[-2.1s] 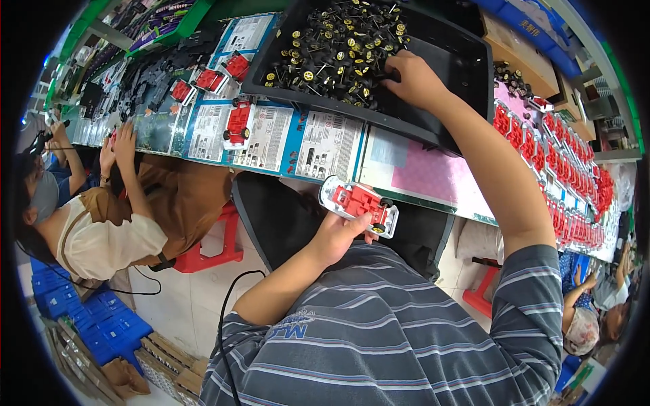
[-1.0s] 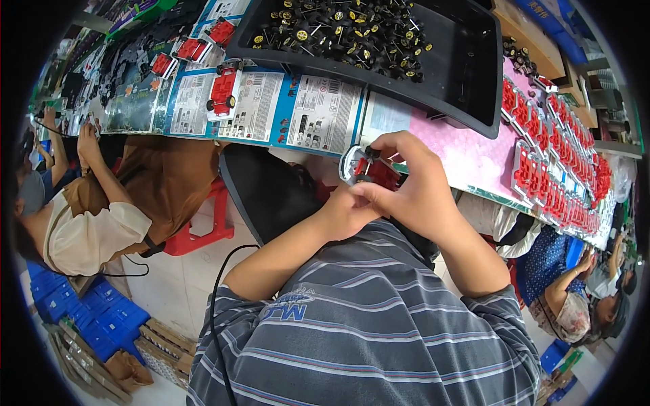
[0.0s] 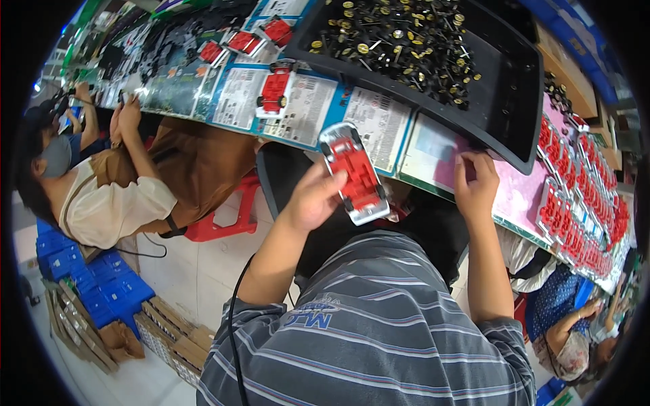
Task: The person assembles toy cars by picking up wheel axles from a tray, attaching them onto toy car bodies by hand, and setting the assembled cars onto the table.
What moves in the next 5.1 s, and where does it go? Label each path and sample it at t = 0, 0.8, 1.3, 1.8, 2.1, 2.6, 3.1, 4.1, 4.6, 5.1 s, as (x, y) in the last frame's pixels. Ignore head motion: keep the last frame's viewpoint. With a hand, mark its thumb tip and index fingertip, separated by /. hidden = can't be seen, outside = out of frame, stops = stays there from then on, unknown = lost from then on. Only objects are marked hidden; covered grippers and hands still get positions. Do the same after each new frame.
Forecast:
red and white toy car body: (353, 173) (236, 97) (264, 87) (264, 87) (264, 87) (264, 87) hidden hidden hidden hidden
red and white toy car body: (547, 208) (547, 208) (542, 209) (437, 200) (436, 201) (439, 201) (437, 184) (424, 189) (413, 185) (414, 177)
axle with black wheels: (341, 144) (229, 81) hidden hidden hidden hidden hidden hidden hidden hidden
axle with black wheels: hidden hidden hidden hidden (567, 124) (569, 129) (445, 205) (435, 206) (427, 202) (430, 194)
left hand: (337, 171)/(356, 151) (217, 91)/(225, 90) (246, 91)/(231, 89) (424, 201)/(431, 190) (421, 201)/(426, 186) (430, 206)/(435, 198) (432, 195)/(439, 178) (424, 200)/(432, 182) (416, 194)/(424, 179) (418, 184)/(426, 173)
right hand: (457, 163)/(462, 158) (522, 199)/(528, 195) (524, 232)/(531, 225) (528, 183)/(534, 179) (560, 128)/(565, 137) (564, 134)/(568, 133) (446, 232)/(463, 199) (490, 110)/(493, 91) (484, 102)/(488, 96) (492, 132)/(496, 128)

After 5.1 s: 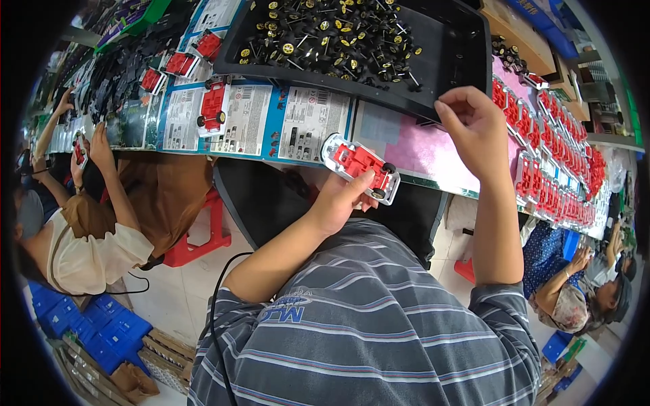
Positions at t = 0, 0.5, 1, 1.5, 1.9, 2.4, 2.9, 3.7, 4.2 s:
red and white toy car body: (361, 168) (358, 175) (363, 174) (367, 180) (366, 185) (351, 193) (297, 168) (186, 111) (193, 103)
red and white toy car body: hidden hidden hidden hidden hidden hidden hidden (539, 138) (527, 125)
axle with black wheels: (384, 181) (382, 187) (386, 190) (381, 198) (377, 205) (372, 215) (321, 187) (186, 131) hidden
axle with black wheels: hidden (410, 71) (444, 157) (355, 174) (346, 180) (338, 166) (271, 143) (184, 93) (194, 84)
left hand: (369, 174)/(378, 160) (367, 181)/(376, 167) (374, 184)/(382, 168) (382, 201)/(387, 196) (377, 211)/(382, 202) (351, 185)/(368, 171) (273, 160)/(301, 140) (173, 103)/(178, 108) (265, 148)/(266, 142)
right hand: (441, 108)/(445, 103) (415, 75)/(412, 64) (452, 152)/(457, 144) (356, 187)/(372, 148) (347, 203)/(361, 159) (365, 201)/(379, 159) (383, 188)/(390, 160) (515, 163)/(524, 154) (527, 143)/(532, 137)

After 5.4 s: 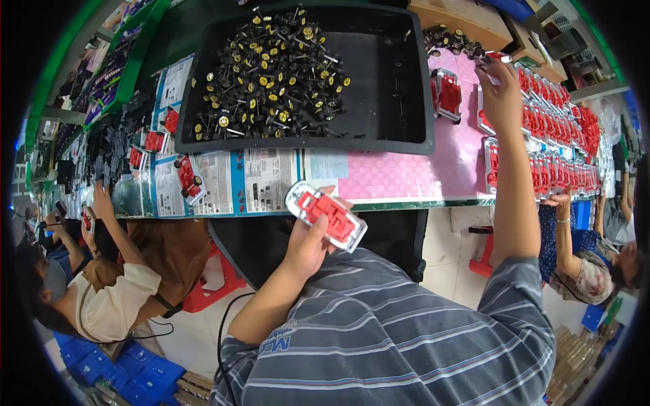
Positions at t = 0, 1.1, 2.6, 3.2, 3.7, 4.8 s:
red and white toy car body: (325, 215) (321, 215) (327, 215) (308, 219) (171, 207) (172, 188)
red and white toy car body: (447, 94) (447, 94) (447, 94) (447, 94) (456, 96) (292, 219)
axle with black wheels: (482, 63) (347, 225) (352, 229) (331, 233) (188, 208) (175, 199)
axle with black wheels: hidden (353, 97) (336, 192) (289, 201) (154, 203) (168, 170)
left hand: (322, 216)/(331, 189) (321, 219)/(329, 190) (343, 229)/(344, 205) (310, 228)/(311, 205) (160, 211)/(161, 203) (267, 210)/(295, 183)
right hand: (480, 71)/(487, 69) (355, 110)/(357, 100) (337, 217)/(335, 171) (357, 214)/(360, 194) (459, 117)/(462, 101) (436, 174)/(444, 166)

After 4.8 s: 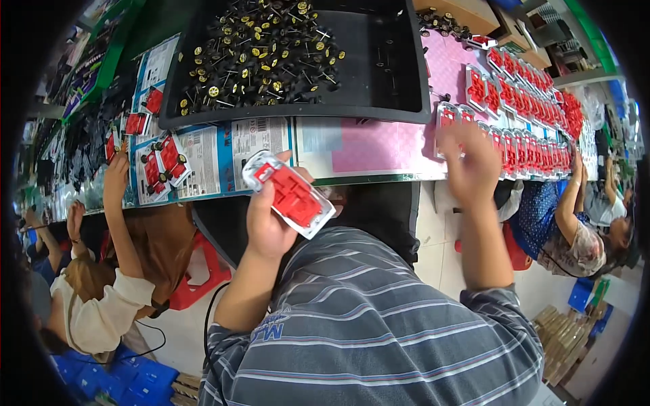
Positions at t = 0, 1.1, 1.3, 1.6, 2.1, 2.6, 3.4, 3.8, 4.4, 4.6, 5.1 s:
red and white toy car body: (288, 194) (322, 186) (311, 190) (304, 193) (298, 189) (290, 191) (283, 208) (283, 211) (286, 209) stops
axle with black wheels: hidden (354, 193) (345, 195) (336, 197) (331, 194) (328, 194) (325, 210) stops
axle with black wheels: hidden hidden hidden hidden (338, 78) (346, 192) (345, 208) (343, 209) (345, 209) (354, 200) (330, 208)
left hand: (261, 185)/(288, 157) (333, 196)/(316, 152) (324, 198)/(305, 156) (309, 194)/(298, 159) (301, 189)/(295, 159) (299, 200)/(286, 158) (303, 221)/(279, 169) (300, 225)/(279, 171) (303, 224)/(282, 169) (305, 219)/(281, 170) (312, 220)/(288, 171)
right hand: (435, 143)/(444, 135) (364, 215)/(366, 181) (355, 220)/(352, 183) (371, 99)/(368, 76) (341, 83)/(341, 74) (350, 218)/(360, 194) (344, 233)/(358, 197) (342, 239)/(354, 199) (347, 239)/(356, 195) (352, 228)/(365, 185) (329, 239)/(331, 203)

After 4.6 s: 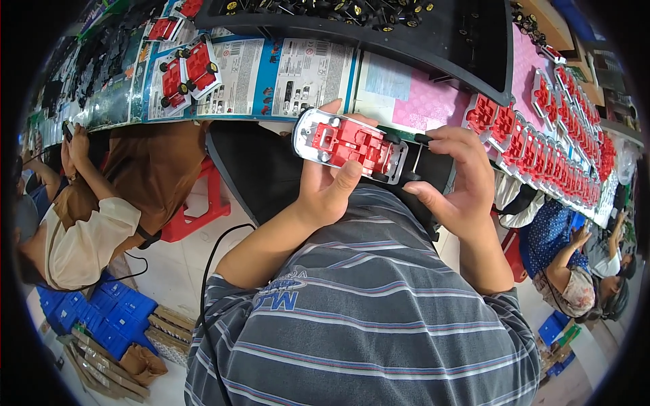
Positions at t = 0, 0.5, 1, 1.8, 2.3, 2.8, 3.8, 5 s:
red and white toy car body: (349, 145) (352, 148) (351, 145) (354, 147) (362, 149) (358, 153) (353, 149) (210, 103)
axle with black wheels: (386, 158) (386, 161) (388, 157) (388, 162) (361, 137) (339, 133) (330, 133) (182, 91)
axle with black wheels: (417, 158) (389, 160) (395, 158) (398, 161) (384, 143) (411, 162) (383, 169) (229, 118)
left hand: (360, 165)/(336, 103) (368, 168)/(345, 106) (368, 166)/(342, 105) (370, 168)/(348, 106) (370, 190)/(364, 115) (360, 189)/(354, 108) (354, 180)/(342, 108) (182, 101)/(190, 82)
right hand: (406, 190)/(435, 146) (376, 196)/(394, 155) (396, 183)/(409, 136) (391, 189)/(408, 139) (360, 171)/(377, 112) (389, 198)/(414, 131) (378, 198)/(392, 143) (397, 147)/(403, 128)

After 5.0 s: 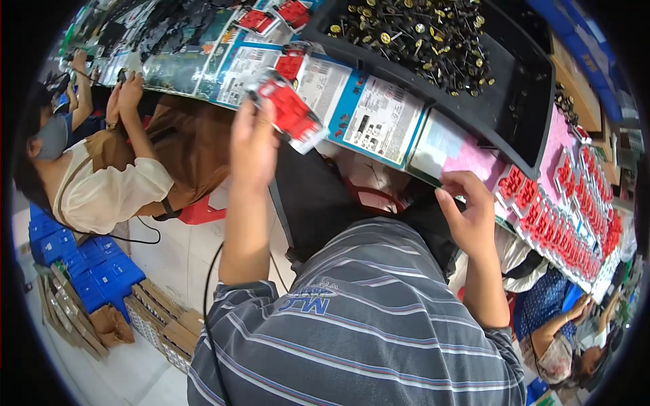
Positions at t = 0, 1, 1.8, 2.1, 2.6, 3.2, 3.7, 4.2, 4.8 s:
red and white toy car body: (287, 110) (245, 69) stops
red and white toy car body: (510, 183) (510, 183) (422, 202) (418, 211) (422, 194) (429, 197) (407, 199) (403, 187) (400, 199)
axle with black wheels: (266, 89) (253, 47) (263, 50) stops
axle with black wheels: (306, 130) (244, 82) stops
axle with black wheels: hidden hidden hidden (543, 113) (558, 188) (452, 221) (429, 216) (427, 203) (428, 216)
axle with black wheels: hidden hidden hidden hidden hidden hidden (513, 88) (452, 205) (438, 221)
left hand: (264, 98)/(271, 83) (241, 57)/(233, 62) (428, 206)/(435, 184) (420, 216)/(425, 191) (434, 215)/(432, 172) (446, 230)/(444, 178) (420, 220)/(417, 176) (416, 211)/(413, 159) (417, 230)/(412, 171)
right hand: (439, 195)/(447, 180) (497, 208)/(509, 196) (544, 165)/(548, 157) (542, 119)/(541, 109) (549, 195)/(554, 194) (438, 241)/(463, 222) (512, 102)/(512, 96) (445, 227)/(462, 216) (431, 241)/(447, 221)

